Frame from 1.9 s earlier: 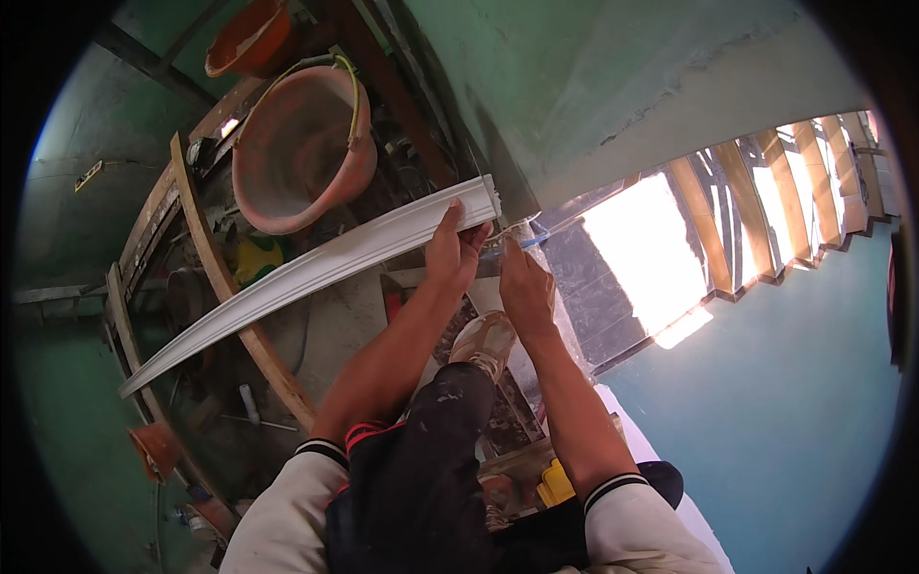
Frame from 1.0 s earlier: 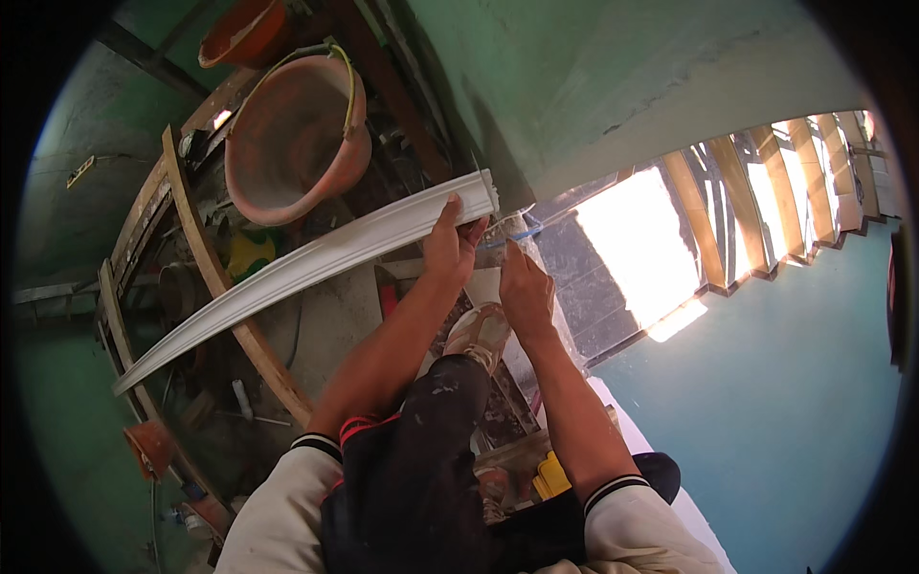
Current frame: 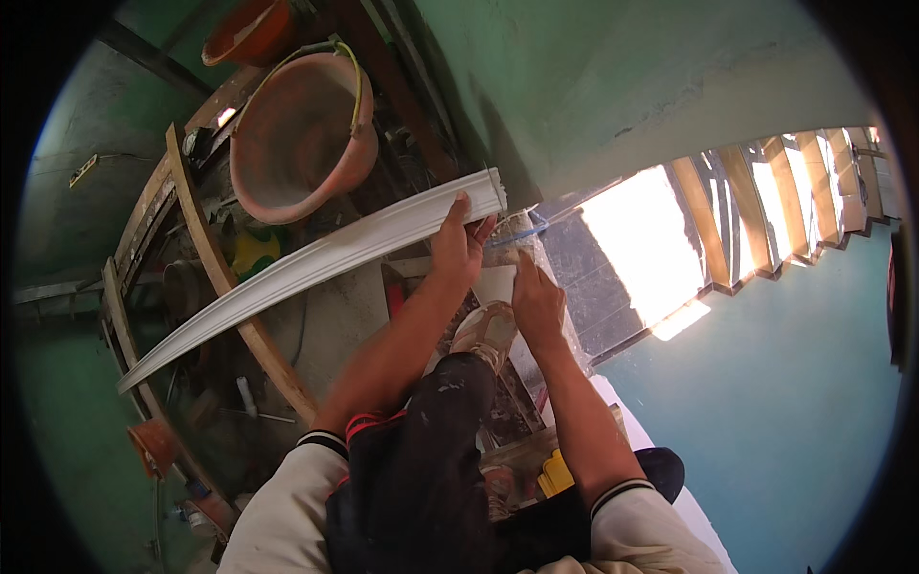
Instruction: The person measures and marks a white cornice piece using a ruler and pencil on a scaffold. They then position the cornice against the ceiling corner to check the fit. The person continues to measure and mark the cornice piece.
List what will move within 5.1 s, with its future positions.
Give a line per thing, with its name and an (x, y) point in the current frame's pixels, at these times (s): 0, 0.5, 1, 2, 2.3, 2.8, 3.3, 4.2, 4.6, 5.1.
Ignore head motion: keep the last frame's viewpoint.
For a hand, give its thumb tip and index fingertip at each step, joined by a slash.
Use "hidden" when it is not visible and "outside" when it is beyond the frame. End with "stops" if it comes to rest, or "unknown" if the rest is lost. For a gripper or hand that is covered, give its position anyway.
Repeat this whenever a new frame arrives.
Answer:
thin hacksaw blade: (505, 222) (506, 206) (510, 230) (507, 211) (506, 197) (546, 256) (550, 264) (559, 275) (523, 239) (511, 220)
left hand: (466, 201)/(469, 196) (464, 194)/(467, 191) (463, 198)/(465, 195) (465, 195)/(467, 190) (466, 189)/(466, 185) (457, 179)/(463, 179) (523, 225)/(509, 187) (493, 214)/(498, 172) (473, 211)/(466, 151) (471, 208)/(458, 158)
right hand: (521, 265)/(521, 245) (516, 252)/(518, 231) (519, 277)/(521, 255) (517, 262)/(518, 241) (517, 249)/(521, 234) (553, 303)/(557, 292) (559, 314)/(562, 306) (566, 320)/(568, 312) (530, 278)/(533, 261) (521, 254)/(522, 249)

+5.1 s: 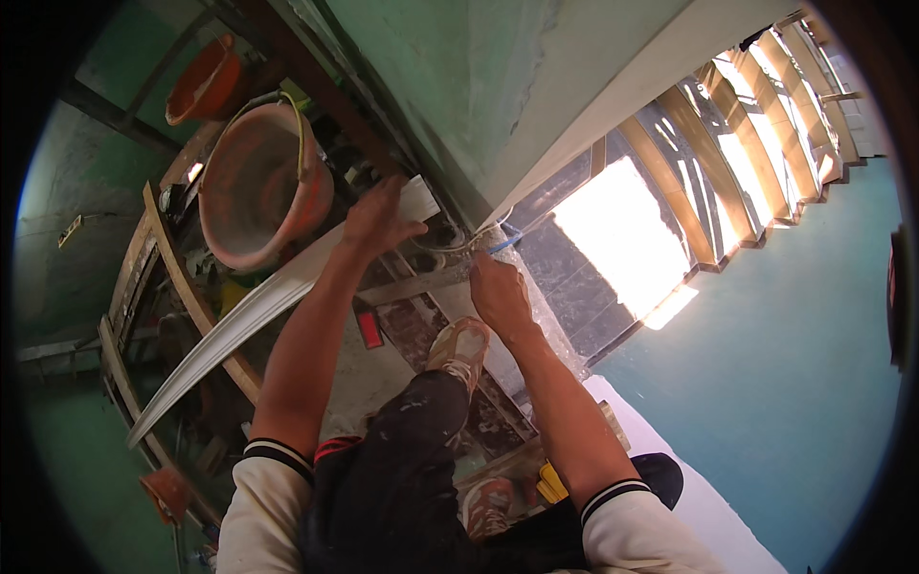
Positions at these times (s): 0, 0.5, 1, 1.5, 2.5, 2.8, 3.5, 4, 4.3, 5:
white cornice strip: (264, 301) (266, 299) (269, 297) (269, 298) (217, 350) stops
thin hacksaw blade: (459, 230) (446, 200) (446, 199) (457, 219) (606, 437) (640, 495) (514, 532) hidden hidden hidden
metal try square with red handle: (399, 288) (399, 288) (399, 288) (399, 288) (399, 288) (399, 288) (399, 288) (399, 288) (399, 288) (363, 346)
left hand: (421, 225)/(402, 180) (423, 225)/(404, 182) (424, 226)/(406, 180) (425, 227)/(406, 183) outside outside outside outside outside outside
right hand: (474, 262)/(475, 257) (468, 242)/(468, 239) (469, 233)/(469, 234) (477, 247)/(478, 248) (626, 512)/(624, 521) (648, 532)/(652, 528) (517, 537)/(539, 517) (466, 452)/(479, 429) (445, 329)/(447, 309) (432, 333)/(427, 327)

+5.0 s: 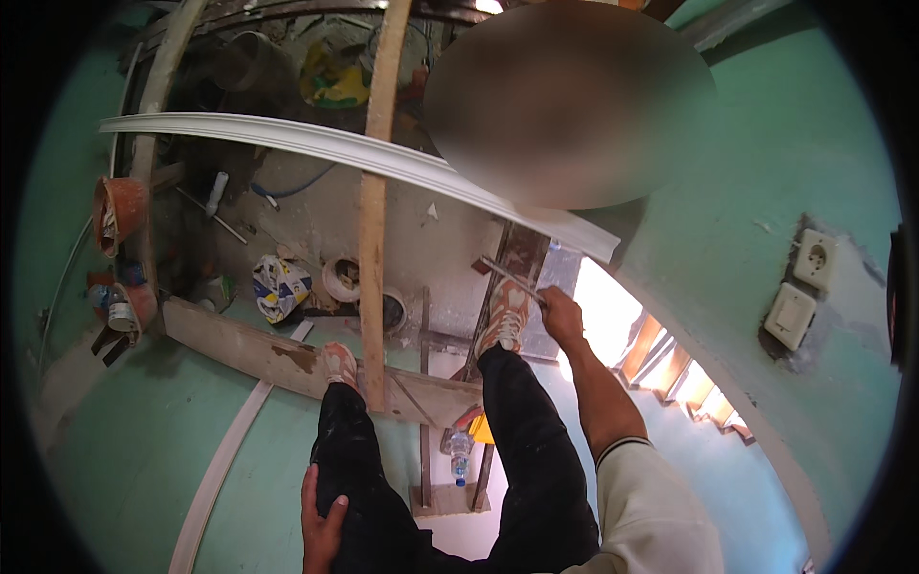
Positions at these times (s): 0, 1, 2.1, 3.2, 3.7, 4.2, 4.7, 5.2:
thin hacksaw blade: hidden (720, 310) hidden hidden hidden hidden (128, 78) (99, 103)
metal try square with red handle: (505, 276) (712, 308) hidden hidden hidden (111, 55) (138, 78) (107, 110)
left hand: (343, 501)/(316, 469) (367, 536)/(329, 455) unknown
right hand: (540, 303)/(538, 296) (710, 369)/(704, 370) unknown

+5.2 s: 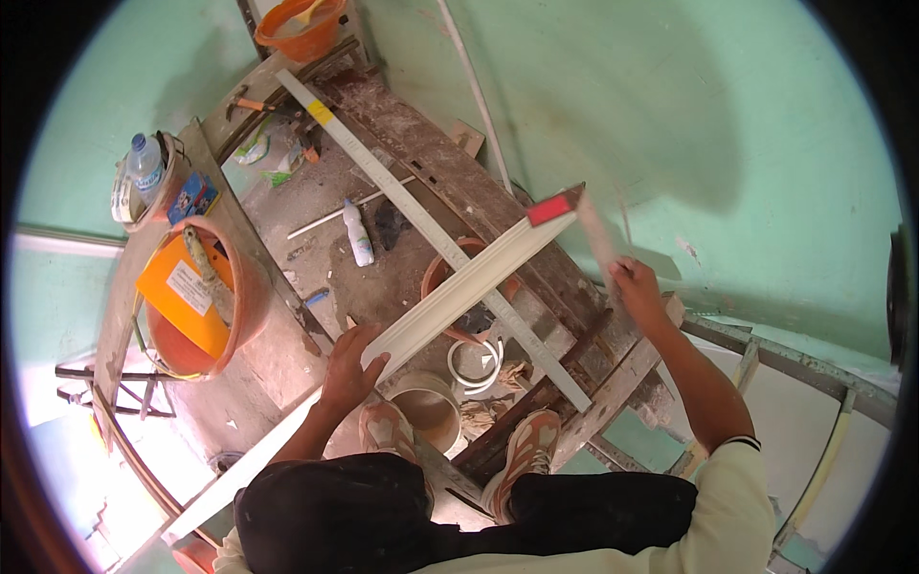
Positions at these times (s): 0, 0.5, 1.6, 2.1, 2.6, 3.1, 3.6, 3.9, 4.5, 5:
white cornice strip: (376, 359) (376, 359) (376, 359) (376, 359) (299, 417) (309, 425) (327, 397) (340, 377) (348, 367) (452, 294)
thin hacksaw blade: (629, 237) (503, 242) hidden hidden hidden (608, 195) (590, 206) (578, 214) (550, 232) (588, 239)
metal try square with red handle: (593, 230) (479, 278) (403, 327) (396, 357) (232, 440) (235, 444) (224, 451) (205, 452) (198, 448) (119, 466)
left hand: (382, 358)/(375, 329) (386, 323)/(394, 308) (331, 310)/(349, 314) (345, 349)/(357, 338) (249, 491)/(251, 481) (251, 484)/(251, 473) (232, 484)/(234, 473) (219, 488)/(219, 479) (210, 491)/(217, 486) (131, 485)/(128, 465)
right hand: (613, 266)/(611, 265) (519, 302)/(521, 301) (559, 367)/(571, 340) (568, 328)/(571, 307) (565, 195)/(562, 205) (580, 207)/(577, 212) (566, 219)/(559, 223) (541, 230)/(544, 232) (516, 247)/(524, 253) (560, 246)/(556, 255)

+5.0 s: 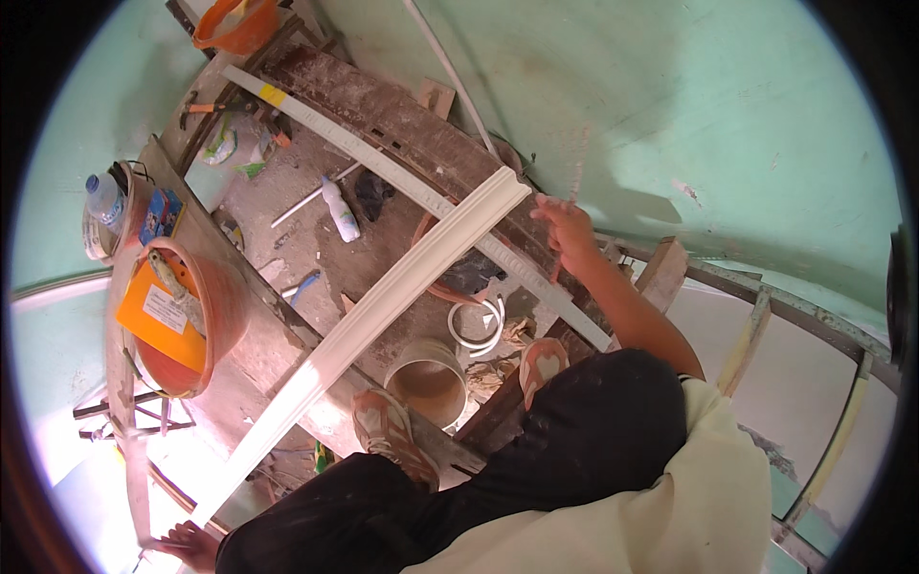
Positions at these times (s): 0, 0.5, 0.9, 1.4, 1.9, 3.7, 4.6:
thin hacksaw blade: (574, 187) (530, 215) (528, 223) (543, 228) (551, 220) (628, 200) hidden
metal try square with red handle: (138, 491) (469, 185) (496, 206) (499, 209) (503, 209) stops
left hand: (151, 507)/(146, 488) (409, 158)/(405, 168) (448, 185)/(440, 172) (449, 193)/(444, 169) (452, 192)/(447, 171) (452, 186)/(451, 168) (456, 184)/(453, 169)
right hand: (541, 197)/(539, 207) (543, 265)/(532, 253) (546, 267)/(542, 254) (553, 271)/(548, 262) (565, 257)/(560, 251) (800, 290)/(799, 287) (531, 180)/(526, 173)

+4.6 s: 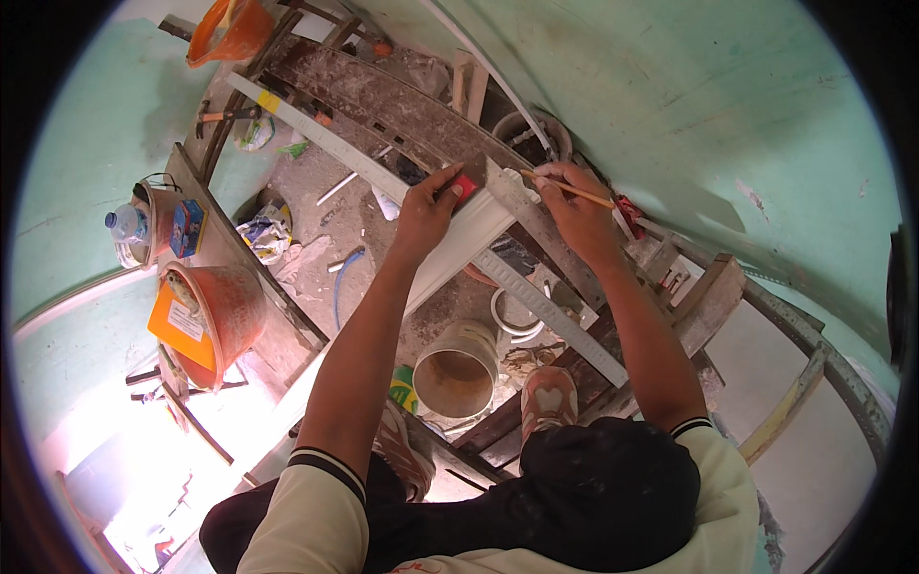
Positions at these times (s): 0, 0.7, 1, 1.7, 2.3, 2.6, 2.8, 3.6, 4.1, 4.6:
orange pencil: (574, 191) (562, 172) (559, 173) (587, 205) (585, 206) (596, 216) (589, 247) (583, 261) stops
left hand: (460, 187)/(461, 166) (461, 188)/(463, 165) (460, 188)/(462, 166) (460, 188)/(461, 165) (503, 242)/(467, 160) (501, 246)/(461, 163) stops
right hand: (544, 184)/(541, 173) (531, 171)/(527, 165) (532, 174)/(527, 167) (561, 200)/(557, 195) (559, 202)/(555, 197) (571, 206)/(570, 194) (559, 254)/(570, 225) (555, 265)/(567, 234) stops

